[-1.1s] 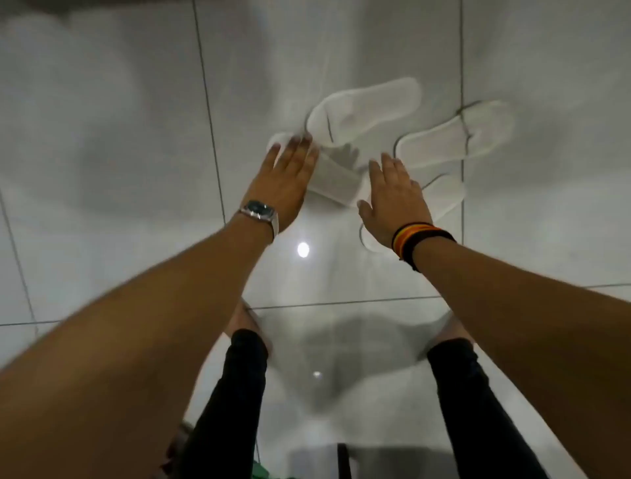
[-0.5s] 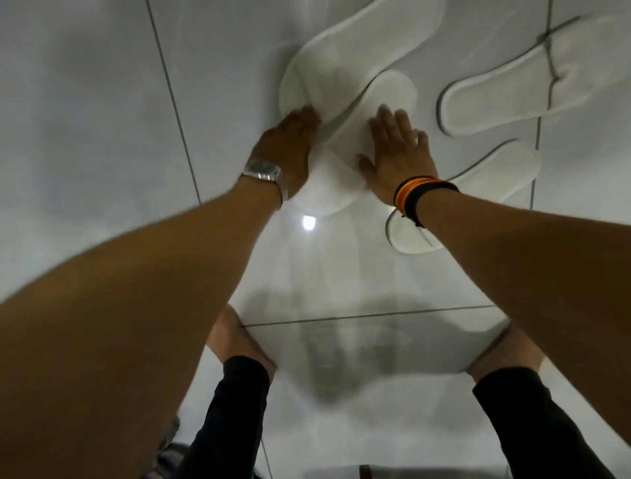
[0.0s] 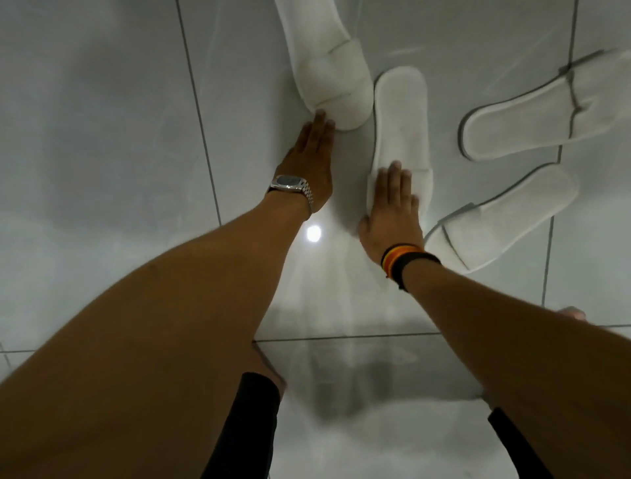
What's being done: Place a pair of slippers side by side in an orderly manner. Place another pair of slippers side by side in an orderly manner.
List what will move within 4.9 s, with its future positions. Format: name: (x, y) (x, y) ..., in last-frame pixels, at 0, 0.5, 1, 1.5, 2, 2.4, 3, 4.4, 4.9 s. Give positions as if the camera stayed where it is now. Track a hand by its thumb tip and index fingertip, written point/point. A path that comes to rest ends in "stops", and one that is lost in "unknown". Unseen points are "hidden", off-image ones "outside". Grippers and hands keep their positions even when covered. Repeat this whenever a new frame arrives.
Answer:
white slipper: (323, 49) (290, 133) (218, 112) (218, 124) stops
white slipper: (400, 148) (377, 98) (276, 106) (272, 102) stops
white slipper with creased strap: (552, 111) (552, 111) (552, 111) (552, 111) (552, 111) (544, 121) (586, 161) (526, 124) (527, 122)
white slipper: (503, 219) (503, 219) (503, 219) (503, 219) (503, 219) (486, 195) (432, 142) (470, 164) (483, 175)
left hand: (318, 167)/(327, 125) (309, 200)/(302, 161) (250, 176)/(232, 140) (290, 201)/(280, 154) (511, 289)/(493, 251) (455, 233)/(451, 203) (413, 181)/(396, 141) (435, 172)/(442, 133) (450, 149)/(505, 106)
right hand: (371, 212)/(387, 165) (360, 213)/(364, 169) (297, 199)/(292, 164) (392, 203)/(397, 162) (555, 170)/(572, 128) (540, 185)/(554, 148) (554, 217)/(573, 179) (488, 210)/(514, 175) (492, 233)/(497, 185)

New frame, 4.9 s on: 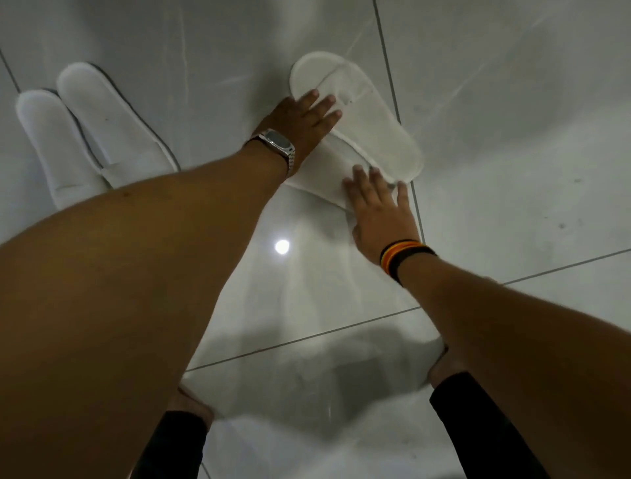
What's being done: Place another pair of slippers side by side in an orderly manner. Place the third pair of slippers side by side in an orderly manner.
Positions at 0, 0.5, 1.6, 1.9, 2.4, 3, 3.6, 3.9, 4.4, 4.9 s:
white slipper: (59, 158) (59, 158) (59, 158) (59, 158) (59, 158) (59, 158) (27, 182) outside outside outside
white slipper: (116, 128) (116, 128) (116, 128) (116, 128) (116, 128) (116, 128) (71, 161) (21, 186) (18, 198) outside
white slipper with creased strap: (359, 117) (317, 122) (369, 79) (425, 71) (433, 78) (384, 85) hidden hidden hidden hidden
white slipper: (320, 173) (396, 162) (436, 61) (490, 56) (504, 58) (442, 66) hidden hidden hidden hidden
left hand: (301, 153)/(335, 105) (328, 176)/(328, 142) (377, 163)/(387, 122) (430, 158)/(437, 118) (433, 163)/(444, 120) (155, 206)/(134, 153) (43, 256)/(30, 220) outside (25, 266)/(2, 235) outside
right hand: (360, 223)/(353, 178) (369, 196)/(391, 155) (430, 148)/(461, 107) (476, 141)/(514, 100) (478, 143)/(510, 108) (250, 200)/(241, 148) (93, 245)/(84, 206) (44, 268)/(43, 231) (88, 266)/(81, 230) (89, 271)/(82, 233)

